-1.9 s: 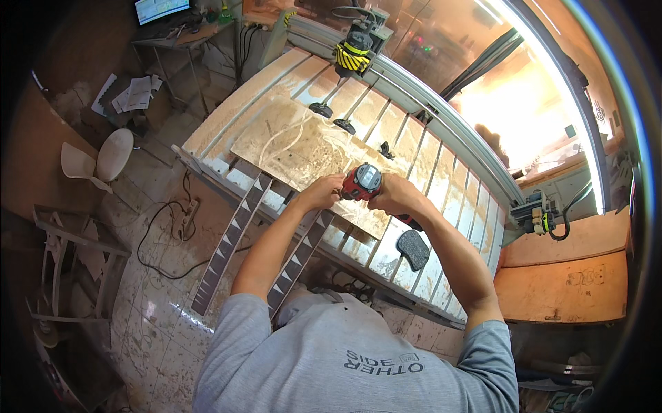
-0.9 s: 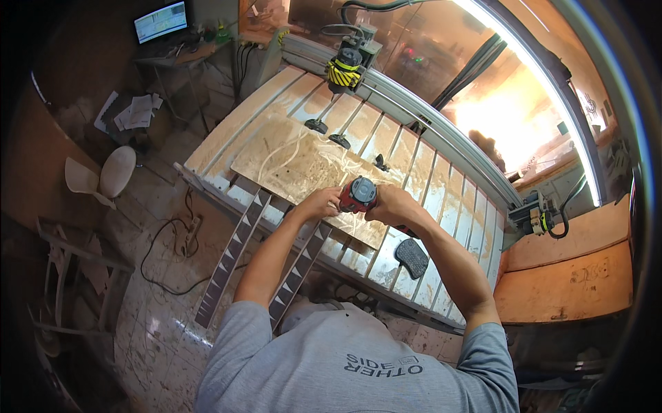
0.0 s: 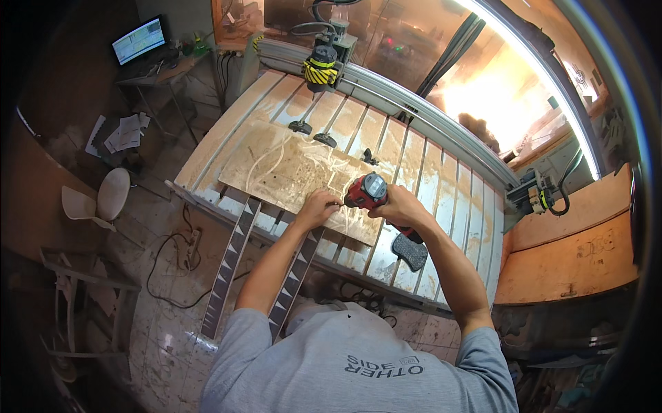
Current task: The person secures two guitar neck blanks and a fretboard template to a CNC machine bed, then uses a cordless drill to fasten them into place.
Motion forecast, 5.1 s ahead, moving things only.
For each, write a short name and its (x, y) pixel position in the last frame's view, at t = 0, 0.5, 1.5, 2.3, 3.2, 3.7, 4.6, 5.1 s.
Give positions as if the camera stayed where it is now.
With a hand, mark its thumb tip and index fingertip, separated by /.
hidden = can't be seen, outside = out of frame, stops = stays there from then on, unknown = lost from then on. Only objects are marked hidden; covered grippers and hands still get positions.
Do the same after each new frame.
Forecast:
red and black cordless drill: (368, 192) (361, 192) (426, 207) (440, 247) (440, 250) (440, 250) (441, 248) (444, 185)
left hand: (337, 209)/(338, 203) (338, 209)/(337, 204) (336, 199)/(336, 196) (329, 191)/(330, 191) (323, 189)/(324, 188) (319, 206)/(324, 195) (325, 208)/(302, 182) (332, 203)/(310, 180)
right hand: (374, 216)/(379, 204) (371, 215)/(376, 202) (422, 221)/(432, 191) (449, 251)/(448, 229) (360, 191)/(360, 187) (416, 213)/(417, 211) (442, 263)/(449, 239) (436, 201)/(440, 179)

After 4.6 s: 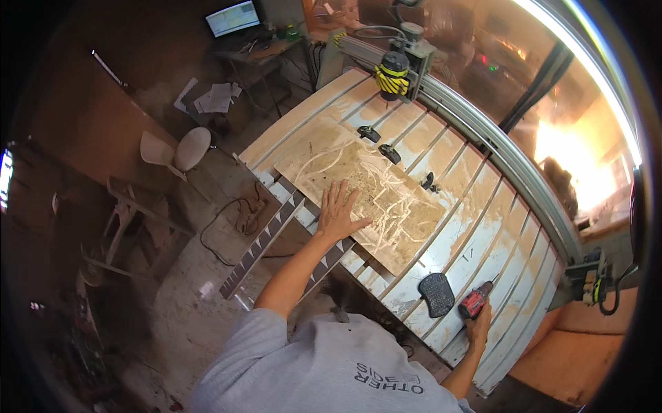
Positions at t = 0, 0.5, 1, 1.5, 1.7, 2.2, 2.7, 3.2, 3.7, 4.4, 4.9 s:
red and black cordless drill: (475, 303) (488, 240) (334, 161) (325, 159) (325, 158) (323, 154) (324, 154) (325, 153) (327, 156) (392, 200) (429, 238)
left hand: (368, 222)/(354, 190) (376, 219)/(362, 189) (378, 216)/(363, 187) (379, 216)/(364, 188) (380, 215)/(366, 189) (379, 217)/(365, 187) (380, 216)/(366, 187) (380, 216)/(365, 186) (380, 217)/(365, 185) (373, 216)/(361, 187) (368, 233)/(354, 205)
right hand: (470, 319)/(487, 295) (474, 254)/(489, 230) (338, 180)/(345, 173) (330, 176)/(338, 174) (329, 176)/(338, 174) (326, 172)/(334, 170) (329, 175)/(336, 171) (332, 176)/(338, 169) (332, 180)/(336, 169) (383, 223)/(382, 210) (416, 260)/(409, 240)

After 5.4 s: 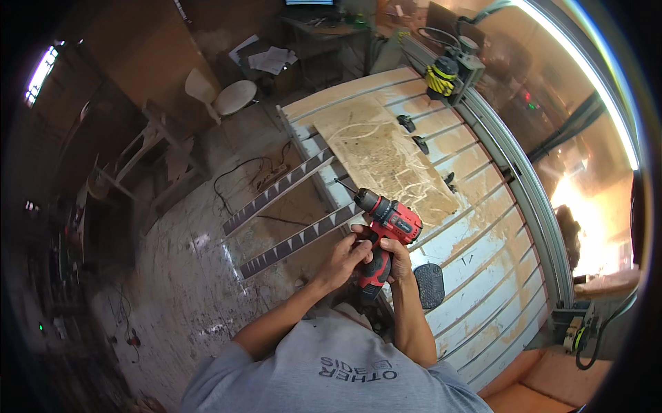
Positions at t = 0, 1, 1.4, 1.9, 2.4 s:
red and black cordless drill: (393, 222) (183, 269) (155, 273) (147, 268) (128, 307)
left hand: (364, 242)/(372, 243) (212, 308)/(201, 284) (189, 305)/(165, 285) (154, 292)/(158, 280) (112, 311)/(118, 307)
right hand: (382, 242)/(370, 226) (172, 296)/(177, 276) (155, 300)/(155, 289) (145, 289)/(145, 283) (137, 320)/(134, 315)

